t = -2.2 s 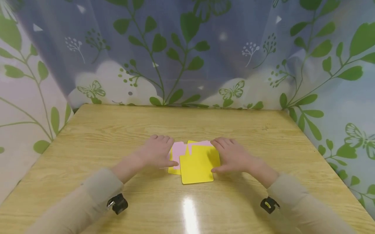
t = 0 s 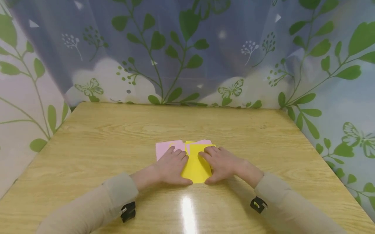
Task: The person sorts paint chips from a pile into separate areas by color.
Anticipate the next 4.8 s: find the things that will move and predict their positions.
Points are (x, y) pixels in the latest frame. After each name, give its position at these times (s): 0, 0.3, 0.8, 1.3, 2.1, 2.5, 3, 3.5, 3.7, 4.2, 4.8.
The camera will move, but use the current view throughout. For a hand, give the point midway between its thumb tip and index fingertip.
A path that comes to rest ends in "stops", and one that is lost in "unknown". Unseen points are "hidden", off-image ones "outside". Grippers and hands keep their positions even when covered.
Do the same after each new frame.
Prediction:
yellow paint chip: (196, 168) (196, 168) (196, 168) (197, 168) (197, 169) (197, 168) (196, 167) (190, 161) (183, 159) (153, 154) (128, 158)
left hand: (189, 167) (189, 167) (189, 167) (192, 168) (191, 166) (192, 167) (192, 165) (185, 159) (179, 157) (149, 153) (126, 156)
right hand: (202, 165) (203, 166) (203, 165) (204, 165) (203, 165) (203, 165) (202, 164) (195, 160) (190, 158) (162, 153) (138, 156)

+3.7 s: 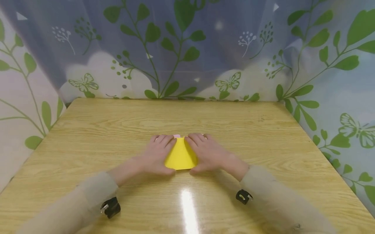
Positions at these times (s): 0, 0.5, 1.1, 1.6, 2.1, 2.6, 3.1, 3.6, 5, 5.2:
yellow paint chip: (180, 154) (149, 150) (124, 154) stops
left hand: (177, 152) (147, 148) (123, 152) (124, 153) (141, 145) (163, 147) (184, 150) (196, 152) (200, 150) (200, 149)
right hand: (188, 152) (160, 148) (135, 152) (135, 153) (157, 139) (187, 141) (203, 149) (207, 149) stops

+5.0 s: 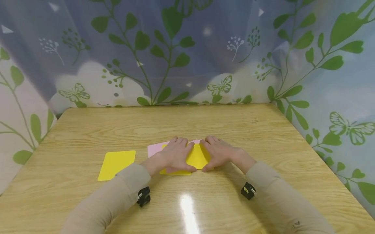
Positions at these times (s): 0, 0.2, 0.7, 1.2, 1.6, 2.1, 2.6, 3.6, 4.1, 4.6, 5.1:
yellow paint chip: (197, 157) (198, 156) (193, 153) (166, 155) (132, 160) (113, 163) (111, 165) (117, 165) stops
left hand: (194, 154) (195, 154) (189, 151) (164, 154) (133, 158) (116, 161) (115, 162) (122, 155) (150, 149) (178, 151) (192, 154)
right hand: (201, 154) (201, 154) (196, 152) (172, 153) (143, 157) (125, 161) (123, 162) (133, 154) (167, 144) (197, 147) (201, 149)

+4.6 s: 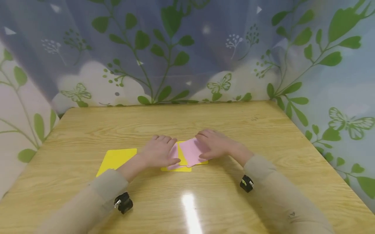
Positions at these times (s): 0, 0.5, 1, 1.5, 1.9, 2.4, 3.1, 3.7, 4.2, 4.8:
pink paint chip: (195, 152) (197, 151) (197, 150) (198, 151) (198, 151) (200, 150) (225, 152) (239, 154) stops
left hand: (179, 149) (192, 151) (194, 151) (194, 151) (193, 151) (197, 149) (220, 152) (233, 153) (234, 153) (224, 145)
right hand: (197, 144) (201, 147) (201, 148) (200, 149) (201, 149) (203, 148) (227, 150) (240, 151) (240, 151) (236, 146)

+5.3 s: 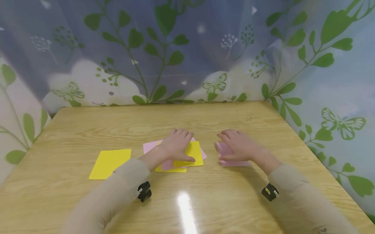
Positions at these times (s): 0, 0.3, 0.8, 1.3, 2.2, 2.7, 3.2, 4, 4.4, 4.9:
yellow paint chip: (189, 154) (189, 154) (186, 154) (186, 153) (181, 150) (160, 152) (139, 155) (108, 159) (106, 162) (106, 164)
left hand: (194, 146) (188, 151) (184, 153) (183, 151) (177, 150) (158, 153) (139, 155) (111, 156) (110, 158) (110, 161)
right hand: (217, 145) (207, 146) (193, 151) (192, 152) (188, 148) (170, 150) (153, 153) (125, 156) (122, 159) (121, 161)

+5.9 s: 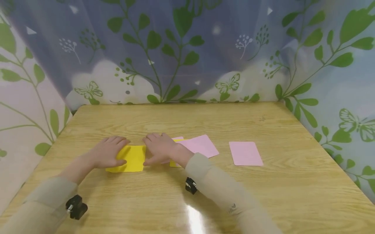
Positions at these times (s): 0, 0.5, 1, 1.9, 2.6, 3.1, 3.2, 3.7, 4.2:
left hand: (132, 149) (150, 143) (173, 144) (197, 149) (199, 148) (200, 148) (200, 148) (201, 146) (204, 143)
right hand: (146, 149) (171, 145) (195, 142) (203, 146) (204, 147) (204, 148) (204, 148) (203, 148) (207, 144)

